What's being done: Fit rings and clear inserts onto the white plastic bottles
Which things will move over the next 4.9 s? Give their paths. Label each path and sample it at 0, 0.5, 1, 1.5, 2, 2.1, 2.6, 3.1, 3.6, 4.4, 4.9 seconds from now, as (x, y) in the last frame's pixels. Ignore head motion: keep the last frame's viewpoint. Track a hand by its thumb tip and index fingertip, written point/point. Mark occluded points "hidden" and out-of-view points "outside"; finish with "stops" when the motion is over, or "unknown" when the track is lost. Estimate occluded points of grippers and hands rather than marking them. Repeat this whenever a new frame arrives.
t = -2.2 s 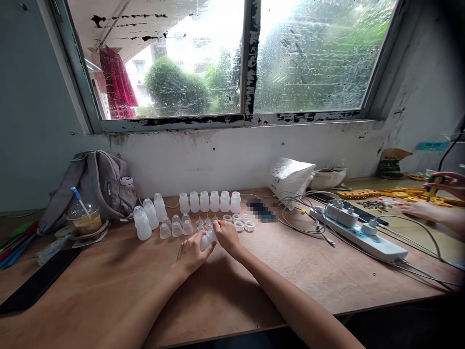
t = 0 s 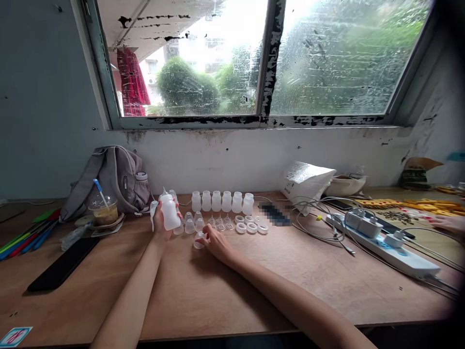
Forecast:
white plastic bottle: (170, 214) (167, 215) (199, 224) (210, 235) (205, 247) (206, 247) (206, 247) (209, 237) (213, 235) (228, 229) (254, 249)
clear dome cap: (199, 239) (178, 237) stops
white screw ring: (166, 199) (163, 200) (206, 220) (215, 229) (217, 231) (217, 231) (218, 230) (230, 221) (229, 225) (238, 220) (262, 216)
clear nipple insert: (165, 191) (160, 192) (180, 203) (200, 214) (220, 225) (221, 226) (223, 225) (233, 217) (232, 222) hidden hidden
left hand: (163, 202)/(175, 200) (158, 202)/(170, 200) (205, 224)/(203, 216) (218, 240)/(214, 229) (219, 241)/(217, 238) (219, 241)/(217, 238) (219, 242)/(219, 237) (216, 233)/(212, 229) (214, 238)/(215, 223) (224, 210)/(226, 202) (265, 255)/(253, 236)
right hand: (199, 238)/(201, 233) (188, 243)/(185, 241) (216, 223)/(211, 225) (215, 230)/(216, 228) (223, 223)/(224, 225) (224, 222)/(225, 226) (227, 221)/(227, 222) (236, 213)/(234, 214) (234, 217)/(231, 218) (243, 215)/(239, 214) (269, 208)/(266, 207)

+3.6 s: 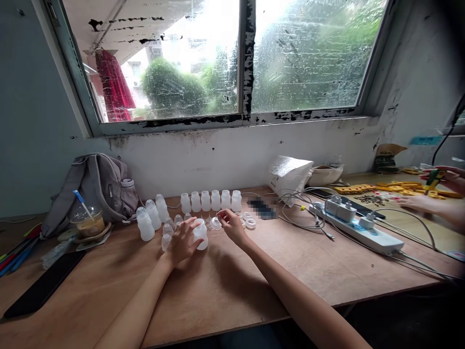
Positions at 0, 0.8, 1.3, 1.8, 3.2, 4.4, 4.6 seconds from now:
white plastic bottle: (201, 236) (215, 229) (240, 245) (210, 230) (190, 242) (204, 220) (206, 218)
white screw ring: (216, 224) (224, 218) (248, 212) (242, 214) (231, 221) hidden hidden
left hand: (201, 239)/(201, 223) (211, 210)/(212, 202) (251, 250)/(240, 232) (219, 232)/(212, 220) (191, 240)/(188, 227) (196, 224)/(195, 209) (195, 211)/(194, 211)
right hand: (220, 216)/(217, 216) (228, 213)/(224, 212) (254, 203)/(251, 202) (247, 206)/(243, 205) (235, 212)/(231, 211) (213, 228)/(211, 225) (212, 226)/(211, 220)

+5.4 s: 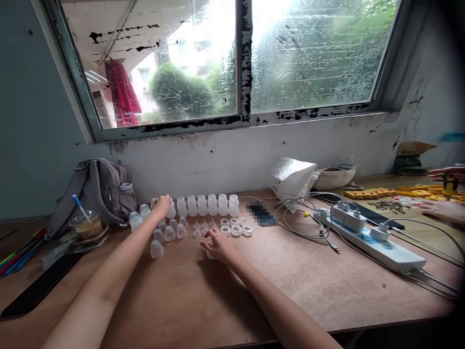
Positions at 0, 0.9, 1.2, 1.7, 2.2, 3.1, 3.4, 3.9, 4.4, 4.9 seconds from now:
white plastic bottle: (156, 213) (156, 213) (156, 213) (156, 213) (156, 213) (156, 213) (156, 213) (157, 211) (204, 216) (211, 238)
clear dome cap: (155, 202) (155, 202) (155, 202) (155, 202) (155, 202) (155, 202) (155, 202) (155, 199) (182, 207) (196, 244)
white screw ring: (211, 253) (207, 241) (197, 244) (195, 243) hidden hidden (220, 244) stops
white screw ring: hidden hidden hidden hidden hidden hidden hidden hidden (189, 209) (201, 243)
left hand: (171, 201)/(170, 203) (193, 224)/(194, 224) (202, 249)/(201, 238) (189, 245)/(189, 232) (189, 240)/(188, 228) (191, 241)/(192, 231) (172, 213)/(171, 207) (159, 201)/(154, 199) (183, 205)/(180, 200) (203, 242)/(203, 245)
right hand: (202, 242)/(205, 239) (210, 239)/(211, 241) (203, 241)/(203, 243) (204, 243)/(200, 235) (201, 241)/(199, 241) (216, 237)/(220, 241) (216, 228)/(222, 234) (218, 225)/(221, 232) (218, 213)/(211, 214) (215, 223)/(216, 230)

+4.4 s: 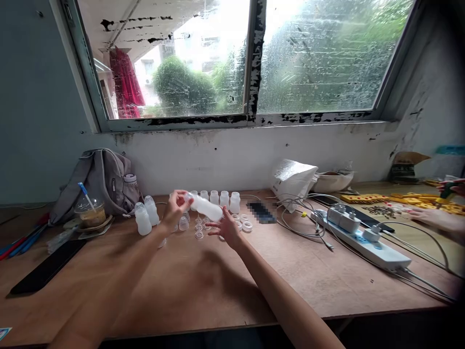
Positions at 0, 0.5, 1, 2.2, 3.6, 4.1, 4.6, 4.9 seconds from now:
white plastic bottle: (209, 209) (214, 231) (214, 228) (215, 225) (209, 227) (209, 229) (210, 226) (208, 230)
clear dome cap: (188, 200) (200, 236) (196, 236) hidden hidden hidden hidden (172, 235)
white screw ring: (195, 203) (205, 235) (202, 233) (205, 227) (197, 228) (196, 230) (198, 227) (195, 231)
clear nipple insert: hidden hidden hidden (199, 226) (192, 228) (190, 230) (192, 227) (192, 226)
left hand: (191, 198)/(187, 193) (207, 234)/(206, 237) (199, 223)/(202, 236) (190, 235)/(193, 221) (193, 227)/(192, 227) (184, 222)/(190, 226) (178, 222)/(178, 221) (201, 238)/(198, 224)
right hand: (223, 208)/(215, 209) (219, 217)/(219, 223) (221, 214)/(220, 221) (223, 213)/(222, 219) (218, 217)/(216, 221) stops

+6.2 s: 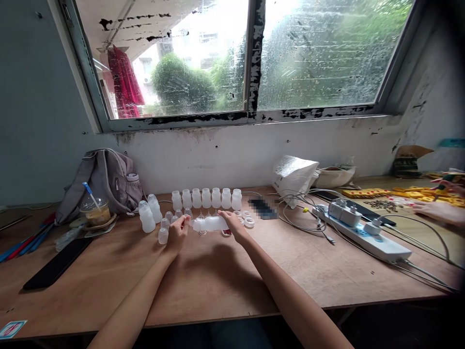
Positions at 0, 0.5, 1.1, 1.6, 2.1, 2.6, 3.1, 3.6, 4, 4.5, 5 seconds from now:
white plastic bottle: (215, 223) (221, 211) (215, 201) (167, 200) (169, 204) (170, 202) (166, 203) stops
white screw ring: (198, 224) (207, 244) (207, 244) (207, 244) (207, 244) (206, 244) (205, 225) (203, 229) (203, 229) hidden hidden
clear nipple insert: (193, 224) (207, 243) (207, 243) (207, 243) (207, 243) (206, 243) (205, 224) (203, 228) (203, 228) (200, 225) (209, 229)
left hand: (189, 218)/(188, 228) (208, 235)/(201, 241) (206, 191)/(204, 194) (167, 192)/(165, 193) (166, 199)/(167, 200) (174, 196)/(174, 194) (203, 230)/(202, 219) (207, 235)/(206, 223) (206, 235)/(206, 223) (200, 230)/(200, 220) (200, 229)/(199, 219)
right hand: (220, 211)/(218, 216) (227, 206)/(224, 209) (228, 205)/(223, 210) (218, 214)/(218, 217) (210, 225)/(210, 228) (203, 236)/(206, 235) (211, 223)/(210, 223) (211, 230)/(208, 225) stops

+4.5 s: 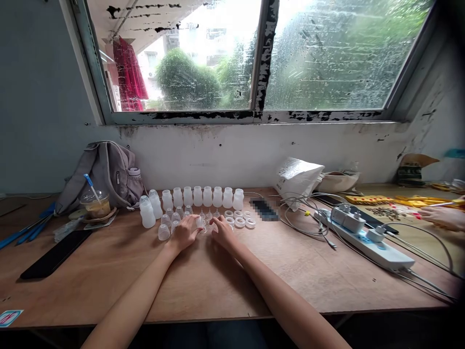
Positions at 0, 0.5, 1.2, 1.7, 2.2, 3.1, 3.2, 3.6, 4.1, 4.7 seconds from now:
white plastic bottle: (155, 205) (155, 205) (155, 205) (155, 205) (155, 205) (188, 190) (212, 205) (223, 223) (221, 221) (222, 218)
clear dome cap: (153, 194) (153, 194) (153, 194) (153, 194) (153, 194) (170, 177) (189, 192) (206, 223) (205, 224) (189, 222)
clear nipple insert: (201, 223) (210, 227) (205, 223) (208, 225) (213, 228) stops
left hand: (201, 228)/(202, 218) (201, 227)/(200, 217) (205, 229)/(202, 213) (221, 238)/(224, 227) (204, 211)/(205, 202) (177, 177)/(172, 176) (193, 188)/(189, 188) (216, 224)/(209, 219) (206, 216)/(205, 227) (194, 221)/(191, 216)
right hand: (216, 231)/(209, 225) (213, 229)/(211, 224) (209, 222)/(210, 226) (237, 228)/(240, 226) (239, 220)/(241, 222) (230, 201)/(224, 205) (229, 201)/(219, 203) (226, 211)/(226, 216) (226, 210)/(224, 214) (230, 209)/(229, 211)

